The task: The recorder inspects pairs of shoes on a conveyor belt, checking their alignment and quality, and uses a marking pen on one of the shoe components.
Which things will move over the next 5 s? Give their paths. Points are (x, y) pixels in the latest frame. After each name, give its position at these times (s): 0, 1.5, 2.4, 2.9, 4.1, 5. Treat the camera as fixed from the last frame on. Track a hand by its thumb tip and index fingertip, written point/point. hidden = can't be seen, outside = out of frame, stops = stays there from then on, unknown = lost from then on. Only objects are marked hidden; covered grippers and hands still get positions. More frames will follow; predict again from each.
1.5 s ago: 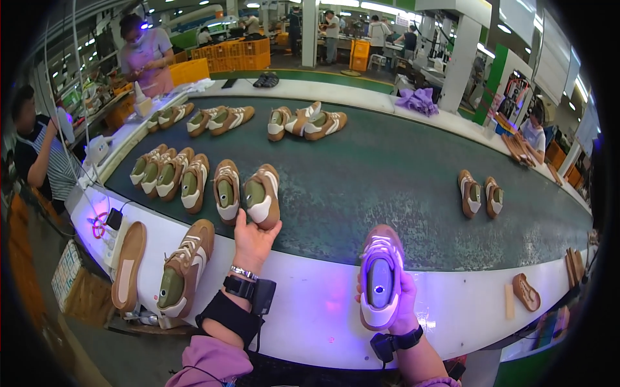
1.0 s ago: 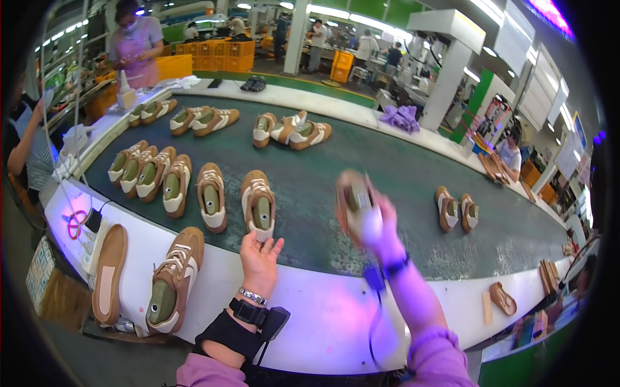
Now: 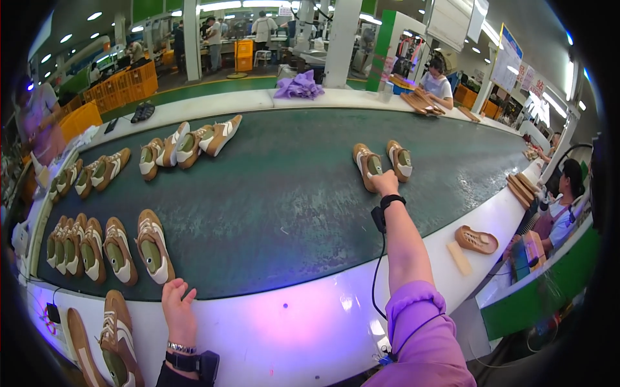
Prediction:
tan and white sneaker: (368, 166) (254, 293) (261, 288) (276, 278) (303, 247) (326, 263)
tan and white sneaker: (119, 341) (119, 341) (119, 341) (136, 339) (244, 266) (279, 278)
left hand: (180, 288)/(180, 281) (228, 298)/(233, 268) (208, 324)/(191, 290) (148, 360)/(127, 336) (267, 315)/(220, 257) (258, 284)/(265, 262)
right hand: (370, 177)/(384, 175) (301, 304)/(287, 282) (301, 310)/(275, 281) (307, 293)/(279, 278) (329, 299)/(308, 256) (350, 245)/(315, 251)

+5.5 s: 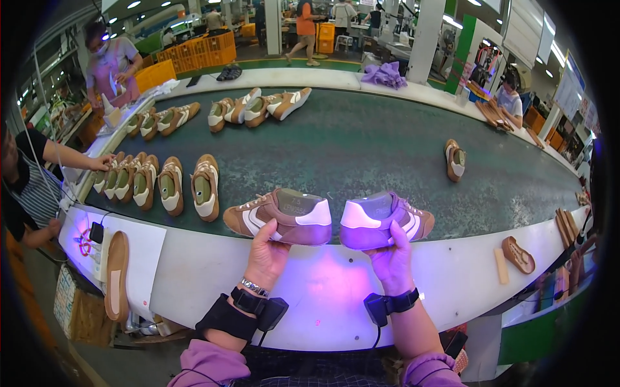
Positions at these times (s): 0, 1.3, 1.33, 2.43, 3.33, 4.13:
tan and white sneaker: (386, 222) (382, 226) (382, 226) (472, 261) (472, 255) (472, 255)
tan and white sneaker: (279, 218) (279, 220) (279, 220) (290, 228) (285, 236) (286, 244)
tan and white sneaker: (454, 160) (454, 160) (454, 160) (454, 160) (452, 154) (442, 164)
left hand: (274, 221)/(276, 209) (278, 223)/(279, 210) (278, 223)/(279, 210) (272, 221)/(290, 211) (262, 231)/(278, 223) (261, 241)/(278, 233)
right hand: (395, 221)/(380, 212) (385, 226)/(371, 223) (384, 226)/(371, 223) (497, 270)/(485, 261) (434, 142)/(447, 146) (440, 173)/(445, 173)

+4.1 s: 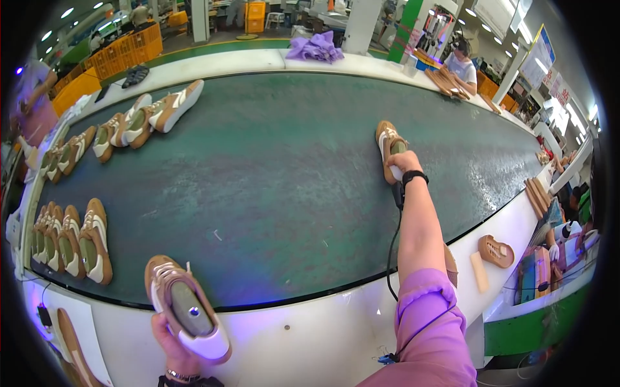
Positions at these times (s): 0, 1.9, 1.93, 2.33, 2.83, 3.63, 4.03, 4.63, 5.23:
tan and white sneaker: (187, 309) (216, 332) (215, 331) (227, 325) (213, 319) (206, 305) (210, 304) (215, 304) (216, 302)
tan and white sneaker: (391, 150) (276, 316) (277, 317) (291, 308) (337, 304) (340, 293) (340, 293) (343, 289) (344, 287)
left hand: (157, 310)/(176, 292) (210, 361)/(230, 305) (210, 360)/(229, 302) (215, 347)/(236, 296) (185, 299)/(205, 273) (186, 294)/(206, 273) unknown
right hand: (389, 164)/(396, 162) (303, 365)/(313, 288) (302, 367)/(319, 285) (320, 337)/(290, 299) (352, 287)/(327, 258) (354, 284)/(334, 262) stops

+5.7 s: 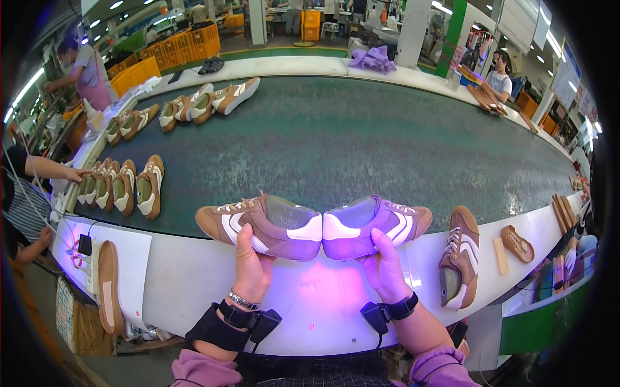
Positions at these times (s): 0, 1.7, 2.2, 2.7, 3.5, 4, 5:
tan and white sneaker: (261, 227) (269, 237) (218, 272) stops
tan and white sneaker: (375, 228) (362, 242) (356, 237) (379, 299) (372, 266) (371, 259) (362, 261)
left hand: (244, 224)/(259, 214) (249, 224)/(269, 210) (196, 298)/(176, 261) (382, 329)/(365, 243) (385, 281)/(325, 192) (376, 287)/(318, 192) (375, 288)/(324, 197)
right hand: (378, 229)/(365, 220) (387, 229)/(361, 215) (378, 229)/(342, 226) (397, 322)/(373, 329) (513, 241)/(511, 243) (511, 240)/(510, 243) (521, 221)/(523, 225)

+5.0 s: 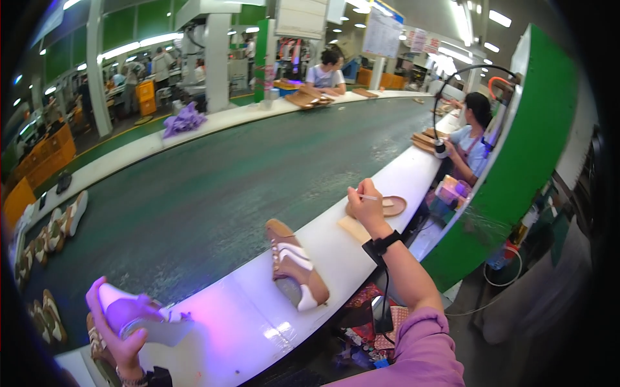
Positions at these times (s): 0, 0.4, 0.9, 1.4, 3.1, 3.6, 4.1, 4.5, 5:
tan and white sneaker: (140, 316) (149, 308) (150, 324) (148, 322) (187, 331) (187, 329) (185, 328) stops
thin marking pen: (366, 196) (242, 282) (179, 325) (180, 330) (208, 274) (207, 271) (208, 269) (215, 274) (217, 275)
left hand: (143, 333)/(104, 280) (171, 326)/(124, 272) (169, 345)/(127, 293) (167, 340)/(127, 291) (204, 346)/(178, 314) (205, 344)/(177, 312) (202, 342)/(175, 309) stops
right hand: (353, 191)/(359, 192) (220, 291)/(206, 255) (178, 346)/(141, 294) (176, 340)/(142, 296) (188, 296)/(188, 300) (187, 293)/(187, 298) (187, 292)/(187, 296) (190, 296)/(189, 299) (191, 296)/(190, 298)

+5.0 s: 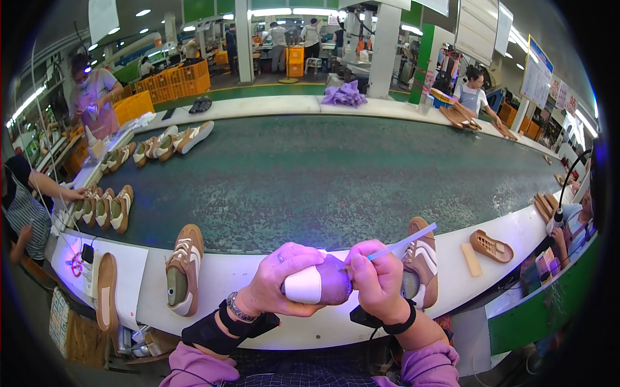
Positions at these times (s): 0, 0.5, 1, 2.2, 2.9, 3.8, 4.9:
tan and white sneaker: (317, 281) (316, 277) (316, 272) (317, 265) (316, 258) (314, 238) (328, 251)
thin marking pen: (390, 247) (389, 236) (392, 243) (393, 248) (393, 248) (379, 271) (405, 255)
left hand: (320, 300)/(323, 260) (320, 296)/(324, 256) (319, 293)/(321, 251) (320, 285)/(320, 244) (320, 278)/(318, 237) (316, 260)/(318, 216) (313, 271)/(344, 240)
right hand: (355, 257)/(348, 258) (353, 249)/(346, 251) (355, 251)/(348, 252) (354, 251)/(349, 254) (353, 249)/(349, 251) (342, 259)/(341, 257) (372, 252)/(366, 255)

